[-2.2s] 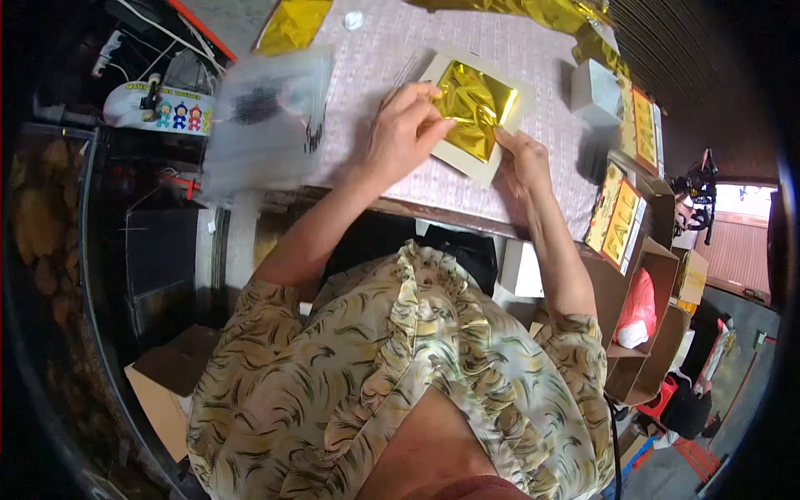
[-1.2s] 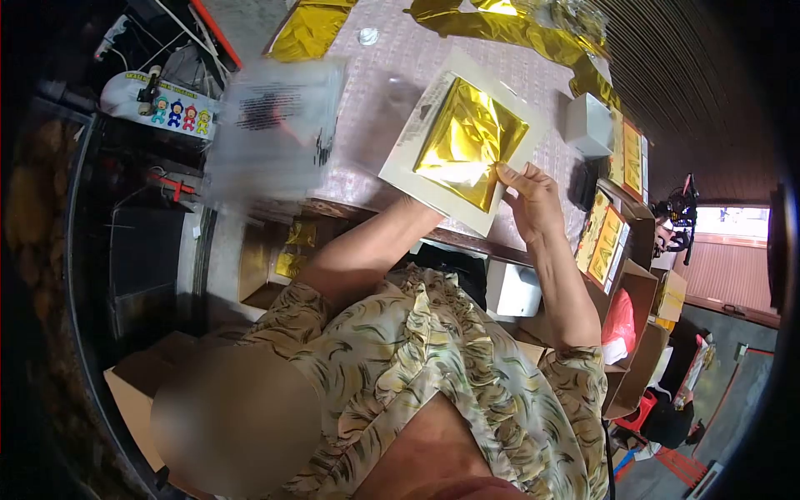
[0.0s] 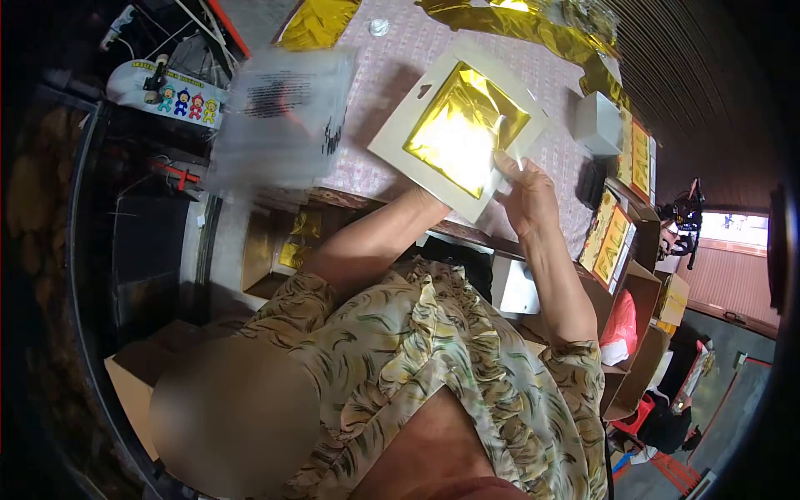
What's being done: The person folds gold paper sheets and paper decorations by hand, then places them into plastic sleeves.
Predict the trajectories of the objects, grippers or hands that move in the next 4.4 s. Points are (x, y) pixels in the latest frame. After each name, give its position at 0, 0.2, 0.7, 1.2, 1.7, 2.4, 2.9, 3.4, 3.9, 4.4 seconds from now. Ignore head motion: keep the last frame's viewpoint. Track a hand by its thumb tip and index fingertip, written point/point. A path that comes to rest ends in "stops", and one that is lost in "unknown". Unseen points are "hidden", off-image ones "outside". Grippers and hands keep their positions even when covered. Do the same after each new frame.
folded gold foil on card in clear sleeve: (465, 130) (481, 120) (493, 141) (492, 147) (490, 152) (471, 144) (479, 144) (475, 155) (478, 163) (475, 139)
left hand: (482, 125)/(499, 122) (462, 107)/(495, 107) (450, 144)/(463, 134) (455, 162)/(465, 142) (465, 179)/(472, 152) (464, 178)/(467, 157) (420, 109)/(438, 110) (460, 105)/(460, 109) (449, 110)/(450, 109) (439, 93)/(444, 91)
right hand: (502, 158)/(502, 148) (519, 152)/(513, 139) (531, 164)/(544, 147) (519, 189)/(520, 172) (518, 178)/(515, 161) (515, 168)/(506, 161) (538, 157)/(533, 147) (527, 145)/(518, 144) (537, 139)/(524, 143) (545, 142)/(531, 143)

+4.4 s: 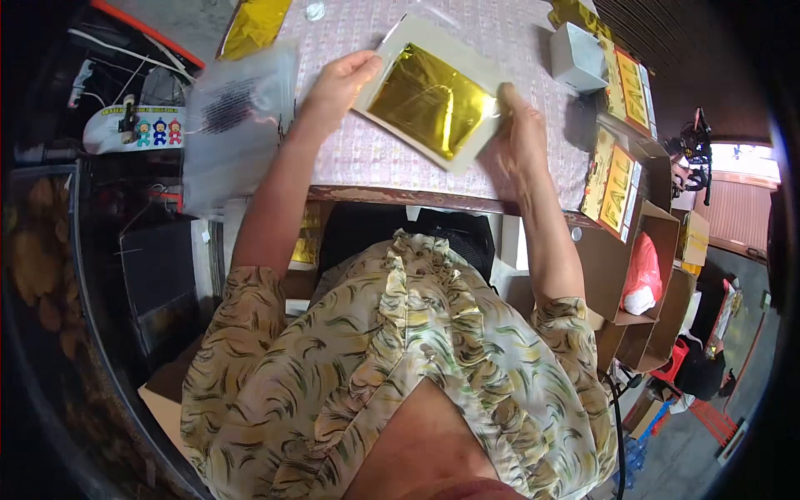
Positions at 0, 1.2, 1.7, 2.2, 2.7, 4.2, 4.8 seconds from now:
folded gold foil on card in clear sleeve: (431, 99) (417, 109) (420, 97) (425, 100) (417, 95) (411, 93) (407, 93)
thin clear plastic straw: hidden hidden hidden (478, 130) (475, 121) (474, 106) (467, 101)
left hand: (379, 61)/(389, 57) (420, 100)/(421, 55) (441, 142)/(439, 120) (430, 97)/(425, 76) (443, 137)/(435, 112) (426, 100)/(432, 79) (426, 102)/(431, 81)
right hand: (511, 85)/(496, 89) (586, 42)/(593, 46) (544, 113)/(540, 106) (494, 145)/(494, 140) (494, 142)/(491, 138) (480, 118)/(481, 108) (477, 116)/(477, 103)

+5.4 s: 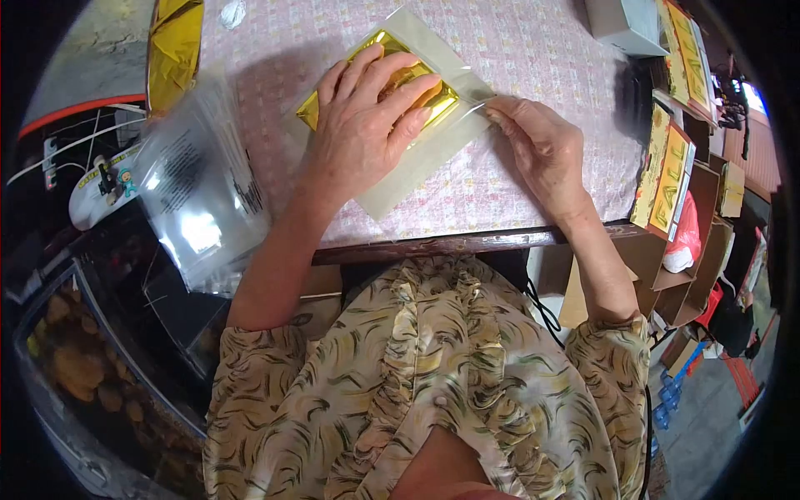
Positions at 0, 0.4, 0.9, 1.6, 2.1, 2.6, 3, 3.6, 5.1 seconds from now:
folded gold foil on card in clear sleeve: (390, 106) (389, 108) (387, 107) (381, 105) (385, 108) (414, 101) (409, 102) (390, 98) (435, 132)
thin clear plastic straw: (478, 106) (571, 143) (427, 140) (435, 126) (449, 136) hidden hidden hidden hidden
left hand: (422, 112)/(430, 82) (423, 117)/(433, 85) (423, 117)/(432, 81) (420, 119)/(418, 74) (422, 115)/(418, 71) (426, 85)/(415, 50) (488, 36)/(477, 25) (434, 22)/(422, 15) (333, 41)/(382, 36)
right hand: (500, 118)/(495, 102) (583, 163)/(584, 160) (458, 141)/(470, 130) (466, 131)/(477, 124) (482, 137)/(488, 133) (679, 26)/(679, 31) (643, 80)/(644, 78) (541, 136)/(545, 109) (529, 52)/(529, 40)

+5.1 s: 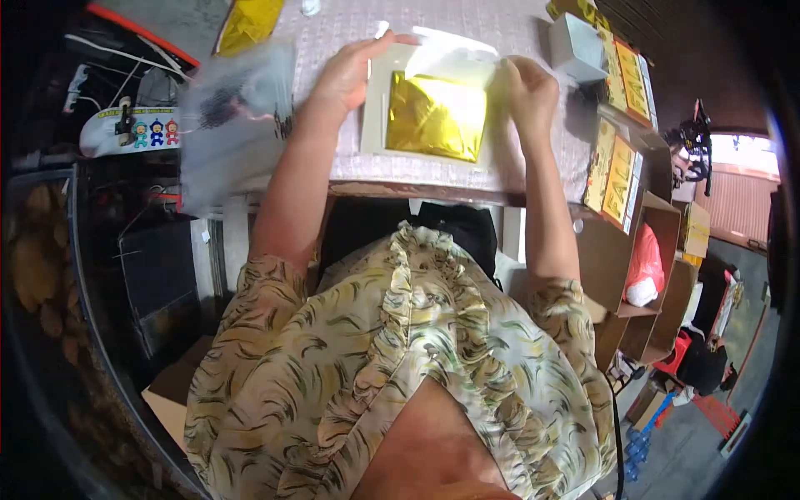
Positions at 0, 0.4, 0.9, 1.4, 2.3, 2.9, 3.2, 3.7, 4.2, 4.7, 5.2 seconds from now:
left hand: (388, 32)/(414, 40) (404, 26)/(427, 30) (415, 31)/(430, 32) (378, 27)/(395, 25) (397, 64)/(405, 61) (394, 67)/(410, 61) (379, 56)/(385, 47) (380, 55)/(390, 36) (374, 59)/(386, 38) (378, 42)/(389, 37) (379, 53)/(396, 47)
right hand: (501, 63)/(503, 61) (440, 25)/(436, 5) (438, 20)/(446, 18) (694, 197)/(688, 176) (540, 262)/(535, 269) (467, 79)/(453, 68) (458, 71)/(459, 50) (466, 71)/(468, 46) (469, 72)/(475, 39) (473, 73)/(479, 60) (478, 69)/(482, 68)

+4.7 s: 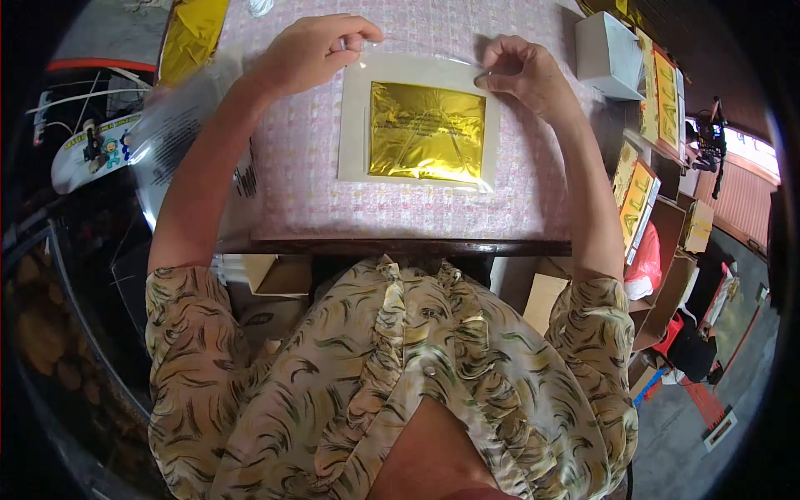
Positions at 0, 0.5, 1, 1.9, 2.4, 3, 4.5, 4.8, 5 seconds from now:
folded gold foil on card in clear sleeve: (424, 126) (426, 126) (426, 127) (424, 126) (422, 125) (419, 128) (295, 394) (261, 393) (248, 315)
left hand: (351, 50)/(365, 42) (352, 68)/(375, 57) (331, 81)/(374, 60) (340, 79)/(368, 61) (330, 81)/(362, 60) (408, 121)/(404, 64) (267, 408)/(243, 369) (225, 395)/(222, 374) (229, 353)/(234, 343)
right hand: (479, 86)/(488, 68) (485, 80)/(491, 79) (493, 89)/(495, 83) (375, 113)/(412, 57) (446, 107)/(479, 65) (445, 109)/(484, 67) (267, 444)/(268, 426) (208, 399)/(226, 399) (212, 335)/(208, 307)

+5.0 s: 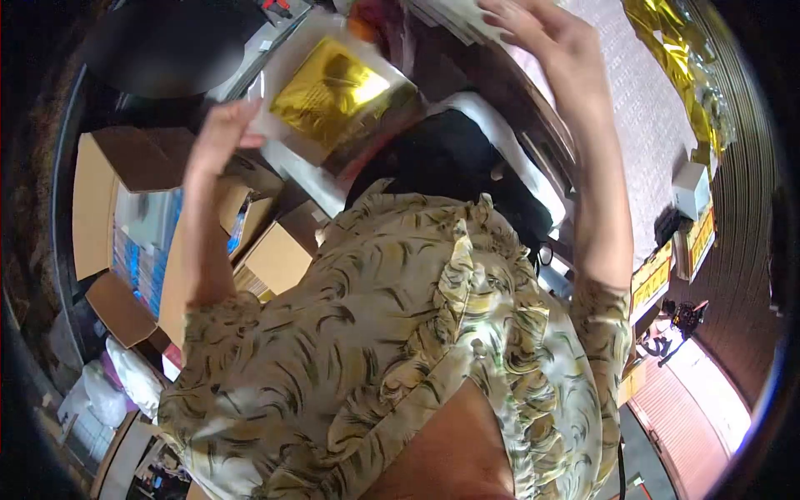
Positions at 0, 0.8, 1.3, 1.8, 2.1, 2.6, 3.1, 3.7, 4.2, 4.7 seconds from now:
unfolded gold foil sheet: hidden (679, 57) (679, 57) (692, 76) (685, 75) (675, 65) (674, 50) (674, 50) hidden hidden
left hand: (262, 106)/(270, 109) (386, 110)/(389, 118) (523, 37)/(517, 43) (641, 29)/(642, 26) (636, 31)/(639, 27) (643, 28)/(640, 24) (682, 43)/(684, 34) (652, 48)/(648, 46) (626, 76)/(632, 43) (606, 106)/(617, 67)
right hand: (507, 7)/(496, 2) (606, 171)/(593, 162) (639, 158)/(631, 151) (655, 117)/(653, 107) (651, 105)/(649, 97) (663, 68)/(666, 60) (682, 39)/(681, 41) (678, 30)/(682, 27) (624, 98)/(644, 90) (609, 122)/(632, 111)

